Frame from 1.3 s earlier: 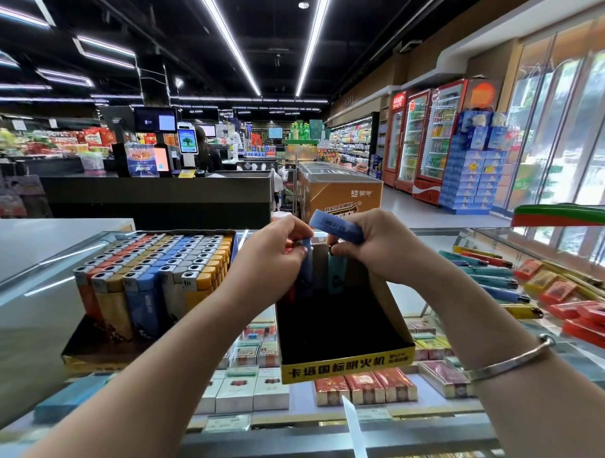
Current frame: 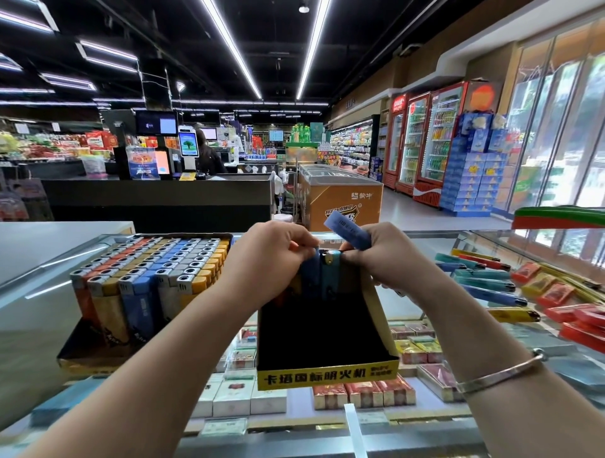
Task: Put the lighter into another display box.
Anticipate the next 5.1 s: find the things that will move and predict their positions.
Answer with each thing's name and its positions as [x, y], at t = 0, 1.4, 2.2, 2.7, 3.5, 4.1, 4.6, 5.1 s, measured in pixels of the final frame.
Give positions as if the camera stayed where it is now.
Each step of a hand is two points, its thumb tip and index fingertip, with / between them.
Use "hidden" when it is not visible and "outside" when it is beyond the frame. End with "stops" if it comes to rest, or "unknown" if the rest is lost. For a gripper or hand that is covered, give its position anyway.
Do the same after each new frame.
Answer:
blue lighter: hidden hidden hidden hidden [350, 242] [311, 270] [311, 276] [313, 280]
blue lighter: [348, 230] [348, 232] [348, 232] [348, 231] [377, 187] [365, 207] [360, 211] [360, 213]
left hand: [313, 247]/[324, 246] [326, 244]/[322, 233] [320, 249]/[313, 240] [319, 250]/[321, 251] [362, 270]/[348, 240] [326, 246]/[318, 246] [322, 261]/[318, 251] [324, 261]/[330, 253]
right hand: [341, 253]/[340, 256] [343, 255]/[343, 257] [344, 253]/[342, 255] [343, 253]/[341, 253] [346, 198]/[350, 215] [340, 218]/[359, 236] [337, 219]/[358, 241] [336, 224]/[354, 243]

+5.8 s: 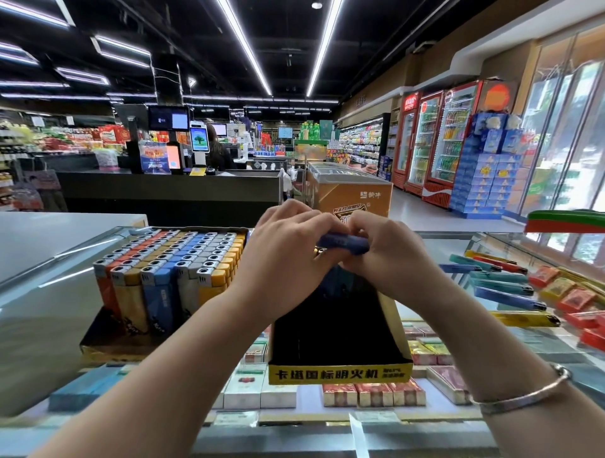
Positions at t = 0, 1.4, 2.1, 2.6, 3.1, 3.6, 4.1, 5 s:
blue lighter: [342, 244] [330, 280] [395, 273] stops
teal lighter: [502, 288] [502, 288] [502, 288] hidden hidden hidden hidden [393, 215]
blue lighter: [510, 299] [510, 299] [510, 299] hidden hidden hidden hidden [427, 193]
yellow lighter: [527, 319] [527, 319] [527, 319] [527, 319] [527, 319] [506, 290] [486, 272] [462, 175]
left hand: [350, 251]/[347, 229] [340, 270]/[345, 253] [343, 277]/[354, 229] [364, 267]/[367, 244] [379, 263]/[383, 238] [373, 261]/[384, 241] [374, 263]/[385, 240] [389, 249]/[377, 209]
right hand: [333, 255]/[338, 243] [350, 238]/[350, 255] [377, 226]/[375, 231] [507, 302]/[504, 310] [505, 297]/[508, 301] [489, 286]/[486, 284] [478, 278]/[472, 274] [383, 197]/[386, 188]

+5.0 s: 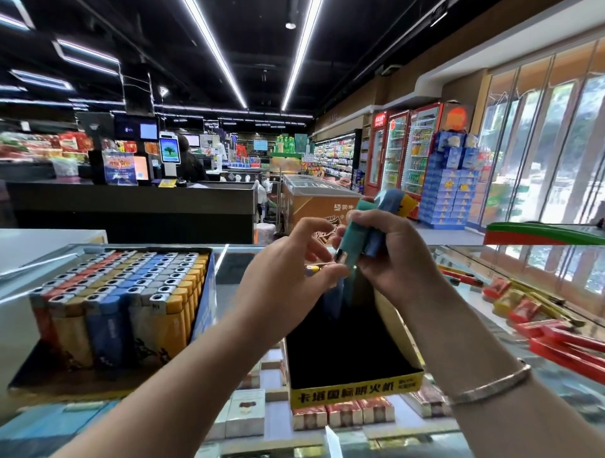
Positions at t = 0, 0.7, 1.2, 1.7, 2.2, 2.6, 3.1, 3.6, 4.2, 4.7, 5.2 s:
black and yellow cardboard display box: [348, 335] [348, 335] [329, 348] [328, 347] stops
teal lighter: [354, 236] [347, 257] [342, 295] [340, 300] [337, 301] [337, 301] [337, 301] hidden hidden hidden hidden
teal lighter: hidden hidden hidden hidden [370, 244] [355, 248] [346, 263] [339, 306] [334, 305] stops
blue lighter: [383, 217] [402, 235] [372, 257] [370, 257] [398, 225] [380, 234] [391, 237] [371, 254] [384, 242] [370, 233] [332, 222]
yellow lighter: [406, 207] [432, 234] [383, 251] [386, 251] [424, 223] [400, 232] [412, 232] [384, 247] [410, 239] [401, 231] [375, 252]
left hand: [352, 269]/[340, 230] [341, 243]/[340, 230] [353, 273]/[354, 257] [345, 278]/[351, 273] [355, 274]/[354, 243] [349, 272]/[360, 242] [342, 249]/[349, 219] [346, 290]/[351, 270] [347, 285]/[353, 262] [379, 276]/[367, 237] [333, 217]/[326, 202]
right hand: [346, 216]/[349, 208] [381, 250]/[386, 241] [352, 275]/[353, 257] [347, 270]/[348, 259] [370, 204]/[370, 218] [350, 215]/[347, 220] [362, 228]/[355, 227] [335, 253]/[336, 251] [364, 211]/[361, 236] [382, 189]/[334, 221] [375, 198]/[349, 234]

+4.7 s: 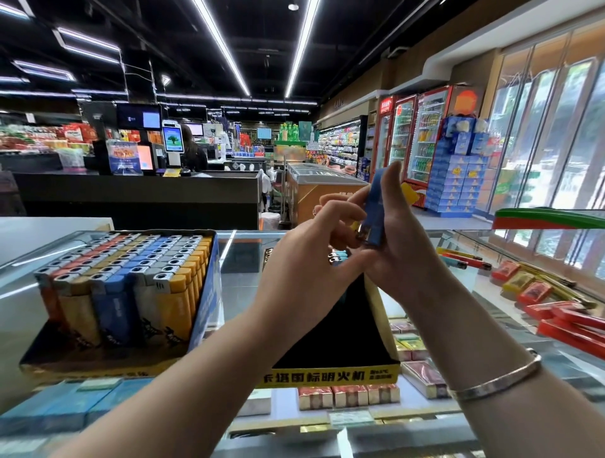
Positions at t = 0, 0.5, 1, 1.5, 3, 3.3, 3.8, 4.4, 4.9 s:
blue lighter: [375, 210] [335, 196] [318, 281] [320, 287] [351, 277] stops
yellow lighter: [407, 195] [382, 218] [382, 231] [382, 232] [327, 198] [298, 231] [299, 273] [303, 269] [332, 265]
left hand: [384, 254]/[372, 214] [336, 192]/[330, 178] [343, 259]/[341, 255] [334, 268]/[349, 250] [311, 202]/[302, 180] [302, 205]/[311, 191] [308, 248]/[317, 243] [302, 266]/[319, 246] [320, 261]/[330, 239]
right hand: [387, 166]/[338, 200] [380, 176]/[353, 213] [355, 206]/[347, 233] [357, 204]/[346, 233] [356, 175]/[314, 197] [348, 210]/[333, 240] [334, 215]/[324, 248] [362, 215]/[349, 231] [414, 263]/[407, 270]

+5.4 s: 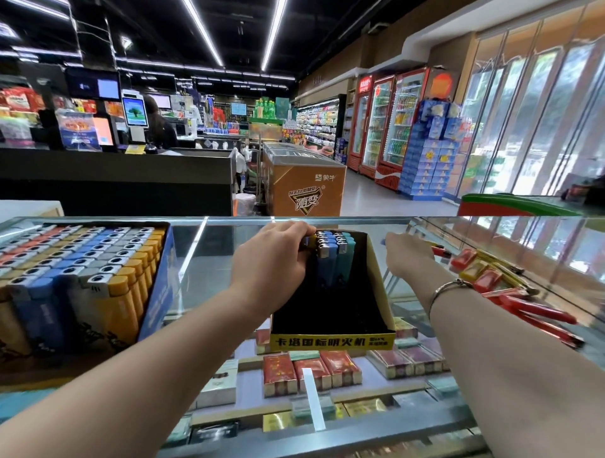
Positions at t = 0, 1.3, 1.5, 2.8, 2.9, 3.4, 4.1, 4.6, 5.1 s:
black and yellow cardboard display box: [331, 292] [331, 292] [331, 292] [314, 303] stops
red lighter: [439, 251] [367, 214] [357, 199] [261, 270] stops
yellow lighter: hidden hidden hidden [342, 242] [341, 242] [342, 238] [307, 213] [281, 187] [280, 240]
teal lighter: hidden [385, 207] [375, 198] [347, 228] [346, 228] [349, 224] [339, 217] [335, 217] [357, 219]
blue lighter: hidden hidden hidden [362, 201] [362, 201] [368, 195] [357, 193] [356, 199] [376, 195]
left hand: [306, 249]/[315, 226] [306, 249]/[312, 231] [300, 257]/[303, 231] [282, 257]/[280, 246] [284, 257]/[279, 246] [278, 254]/[278, 254] [292, 236]/[299, 212] [260, 191]/[267, 170] [280, 221]/[289, 201]
right hand: [401, 248]/[388, 238] [365, 200]/[381, 187] [350, 179]/[365, 172] [327, 223]/[326, 207] [326, 223]/[326, 208] [330, 214]/[328, 204] [313, 195]/[311, 194] [310, 195]/[311, 185] [341, 201]/[341, 191]

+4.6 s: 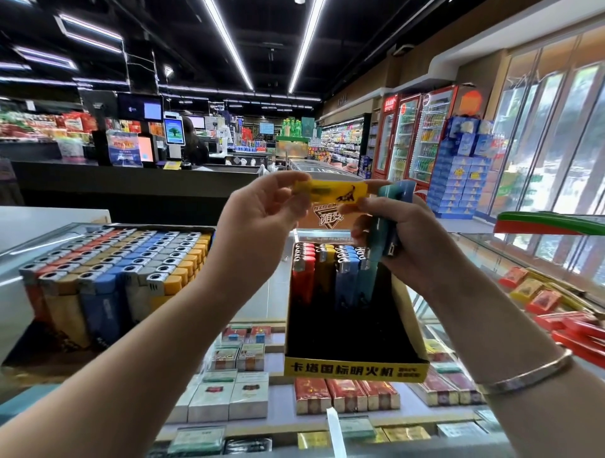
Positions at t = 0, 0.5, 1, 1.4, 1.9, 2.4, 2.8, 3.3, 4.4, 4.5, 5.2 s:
yellow lighter: [330, 193] [324, 248] [326, 273] [329, 270] hidden hidden hidden hidden hidden hidden hidden
teal lighter: [383, 225] [402, 229] [398, 230] [394, 223] [363, 212] [378, 266] [371, 281] stops
blue lighter: [403, 208] [422, 205] [418, 206] [421, 198] [385, 223] [397, 236] [395, 235] [393, 234] [345, 279] [349, 280] [349, 286]
left hand: [307, 197]/[315, 177] [324, 228]/[333, 209] [334, 258]/[336, 257] [355, 265]/[345, 249] [361, 234]/[355, 216] [377, 253]/[383, 232] [375, 262]/[383, 242] [366, 275]/[385, 252] [355, 257]/[369, 233] [356, 262]/[369, 239] [354, 281]/[372, 258]
right hand: [354, 203]/[356, 193] [384, 210]/[384, 200] [380, 209]/[381, 201] [391, 172]/[385, 196] [382, 170]/[359, 203] [379, 201]/[369, 226] [376, 199]/[366, 227] [380, 195]/[365, 229] [357, 218]/[345, 237] stops

